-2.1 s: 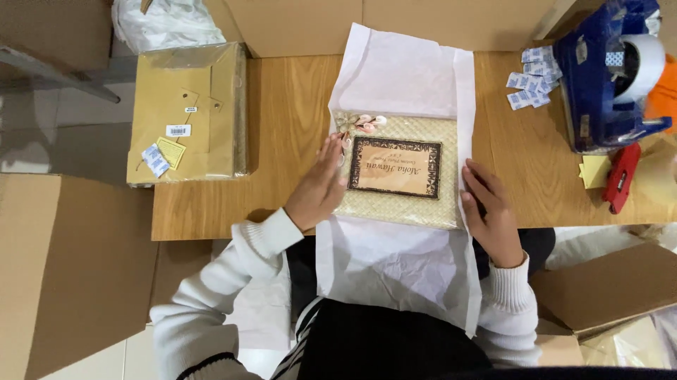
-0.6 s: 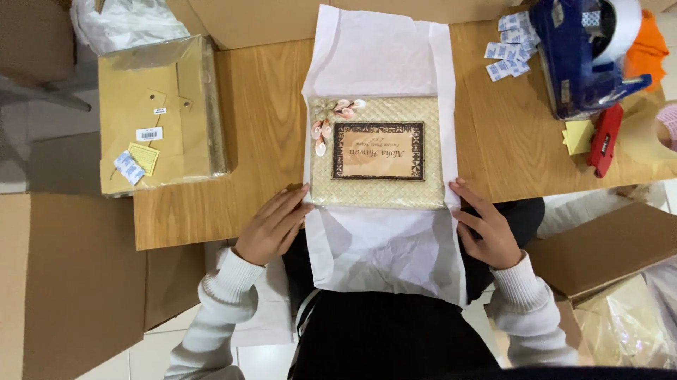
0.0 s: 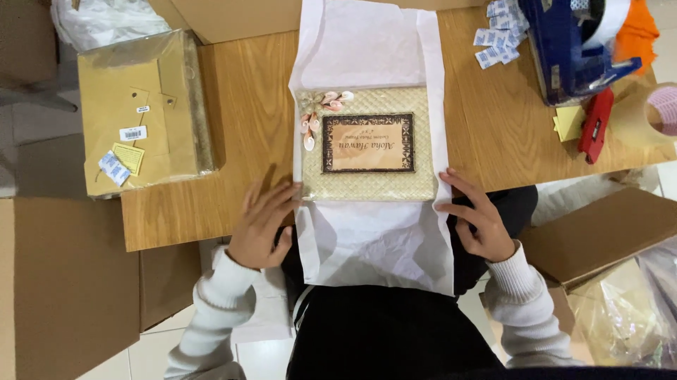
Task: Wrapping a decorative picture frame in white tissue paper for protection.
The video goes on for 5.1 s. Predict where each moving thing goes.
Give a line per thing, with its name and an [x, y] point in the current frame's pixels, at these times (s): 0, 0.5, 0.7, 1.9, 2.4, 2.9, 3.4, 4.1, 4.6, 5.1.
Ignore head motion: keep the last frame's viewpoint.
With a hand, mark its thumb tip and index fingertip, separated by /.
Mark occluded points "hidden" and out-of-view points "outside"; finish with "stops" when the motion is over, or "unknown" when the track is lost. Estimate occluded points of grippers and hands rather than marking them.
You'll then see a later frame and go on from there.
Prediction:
left hand: [296, 226]/[306, 204] [460, 265]/[440, 213] [451, 271]/[455, 251] [299, 182]/[291, 173] [298, 178]/[300, 174] [282, 196]/[297, 178] [302, 214]/[305, 204] [289, 216]/[299, 205] [292, 161]/[291, 164] [306, 170]/[305, 170]
right hand: [456, 209]/[434, 207] [461, 208]/[434, 206] [462, 202]/[440, 198] [449, 199]/[442, 194] [450, 198]/[440, 192] [449, 199]/[439, 193] [449, 199]/[438, 194] [449, 206]/[441, 201] [454, 193]/[449, 179] [447, 189]/[444, 164]

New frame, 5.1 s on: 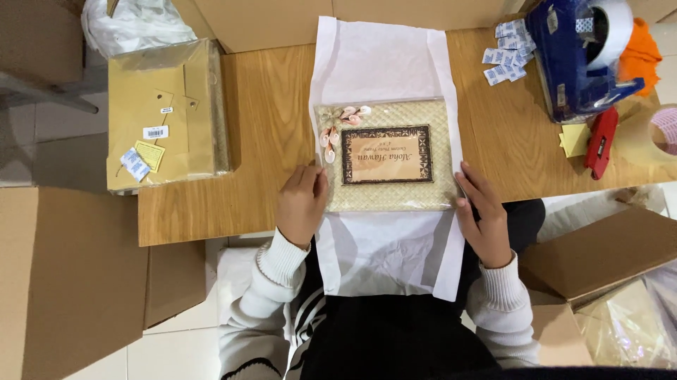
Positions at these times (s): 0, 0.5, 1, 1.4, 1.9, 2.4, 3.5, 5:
white tissue paper sheet: [386, 160] [388, 161] [389, 160] [390, 159] [388, 156] [387, 158] [389, 137] [383, 128]
left hand: [321, 173]/[320, 174] [316, 179]/[324, 173] [334, 208]/[324, 181] [309, 213]/[324, 203] [312, 226]/[326, 221] [325, 219]/[327, 220] [317, 180]/[317, 183] [325, 140]/[312, 132]
right hand: [459, 196]/[456, 172] [469, 198]/[459, 178] [469, 196]/[459, 183] [473, 210]/[462, 204] [468, 221]/[457, 214] [471, 216]/[457, 215] [476, 169]/[471, 187] [458, 118]/[456, 125]

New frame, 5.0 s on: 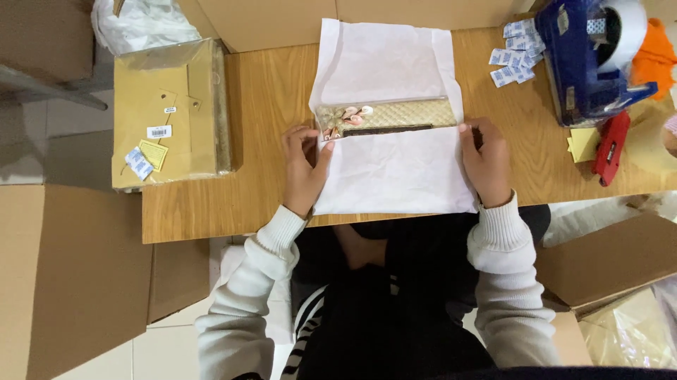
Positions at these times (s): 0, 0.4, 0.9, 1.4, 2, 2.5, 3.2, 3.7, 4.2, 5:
woven decorative picture frame: [386, 125] [386, 125] [386, 125] [393, 124] [391, 141] [417, 148] [404, 120] [404, 124] [385, 116] [385, 116]
white tissue paper sheet: [389, 132] [392, 130] [391, 129] [395, 129] [395, 144] [414, 145] [387, 111] [385, 124] stops
left hand: [330, 145]/[317, 135] [322, 143]/[317, 147] [322, 140]/[319, 145] [332, 164]/[329, 154] [348, 109]/[339, 101] [471, 104]/[463, 94] [440, 99]/[449, 82] [433, 103]/[447, 90] [440, 109]/[461, 95] [316, 110]/[315, 68]
right hand: [467, 123]/[464, 130] [474, 122]/[466, 130] [457, 126]/[474, 125] [458, 141]/[464, 137] [400, 224]/[403, 215] [335, 178]/[332, 179] [314, 207]/[307, 193] [342, 263]/[322, 238] [461, 88]/[448, 69] [452, 91]/[445, 69]

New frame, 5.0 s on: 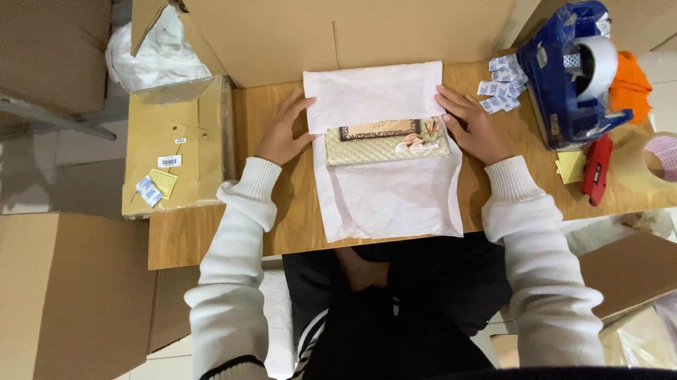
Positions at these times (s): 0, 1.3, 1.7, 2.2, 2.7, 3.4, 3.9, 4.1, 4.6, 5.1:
left hand: [316, 135]/[315, 97] [322, 163]/[312, 151] [327, 186]/[313, 152] [314, 181]/[317, 163] [318, 180]/[325, 166] [318, 180]/[319, 164] [302, 167]/[317, 160] [309, 151]/[323, 131] [330, 138]/[332, 120] [323, 137]/[331, 118]
right hand: [443, 115]/[435, 96] [437, 158]/[442, 131] [440, 179]/[443, 131] [450, 165]/[443, 157] [445, 171]/[436, 165] [444, 181]/[439, 162] [467, 191]/[476, 156] [444, 209]/[457, 173] [417, 223]/[421, 194] [449, 179]/[447, 155]

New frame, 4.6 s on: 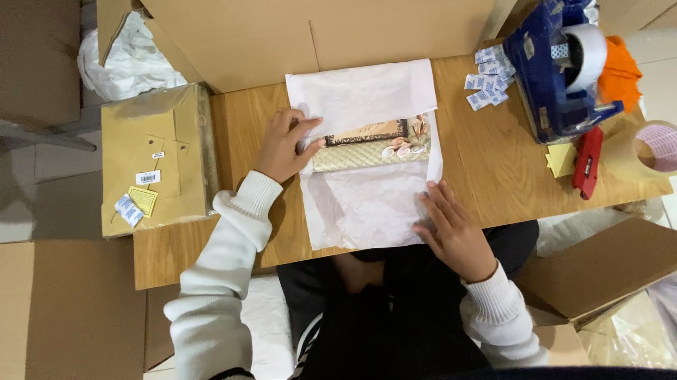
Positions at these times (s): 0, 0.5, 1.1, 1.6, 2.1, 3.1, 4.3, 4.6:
white tissue paper sheet: [367, 155] [370, 155] [368, 158] [374, 158] [376, 155] [374, 120] [369, 117] [369, 117]
left hand: [320, 142]/[321, 122] [313, 141]/[320, 121] [315, 143]/[322, 124] [303, 168]/[305, 163] [313, 182]/[320, 173] [315, 170]/[325, 161] [309, 142]/[306, 141] [308, 136]/[305, 137]
right hand: [414, 226]/[417, 196] [446, 179]/[442, 154] [436, 162]/[430, 136] [444, 164]/[434, 153] [445, 171]/[440, 162] [448, 156]/[453, 161] [437, 123]/[445, 127] [437, 121]/[445, 117]

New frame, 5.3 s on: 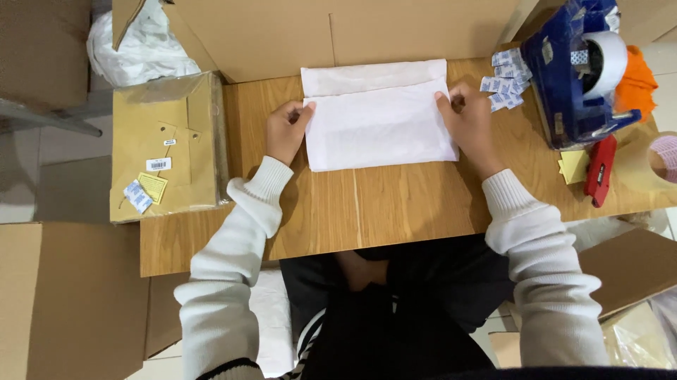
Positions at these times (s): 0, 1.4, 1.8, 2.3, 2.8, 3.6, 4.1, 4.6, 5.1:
white tissue paper sheet: [378, 116] [375, 137] [366, 173] [375, 168] stops
left hand: [311, 105]/[312, 114] [320, 109]/[313, 95] [366, 105]/[369, 95] [386, 115]/[387, 105] [389, 152]/[390, 116] [403, 170]/[392, 123] [401, 163]/[391, 122] [396, 148]/[393, 119] [402, 164]/[394, 124]
right hand: [439, 94]/[447, 102] [437, 136]/[431, 118] [374, 232]/[391, 212] [368, 233]/[371, 209] [369, 242]/[372, 231] [593, 132]/[590, 125] [605, 113]/[609, 103] [409, 192]/[395, 162] [410, 189]/[397, 164]

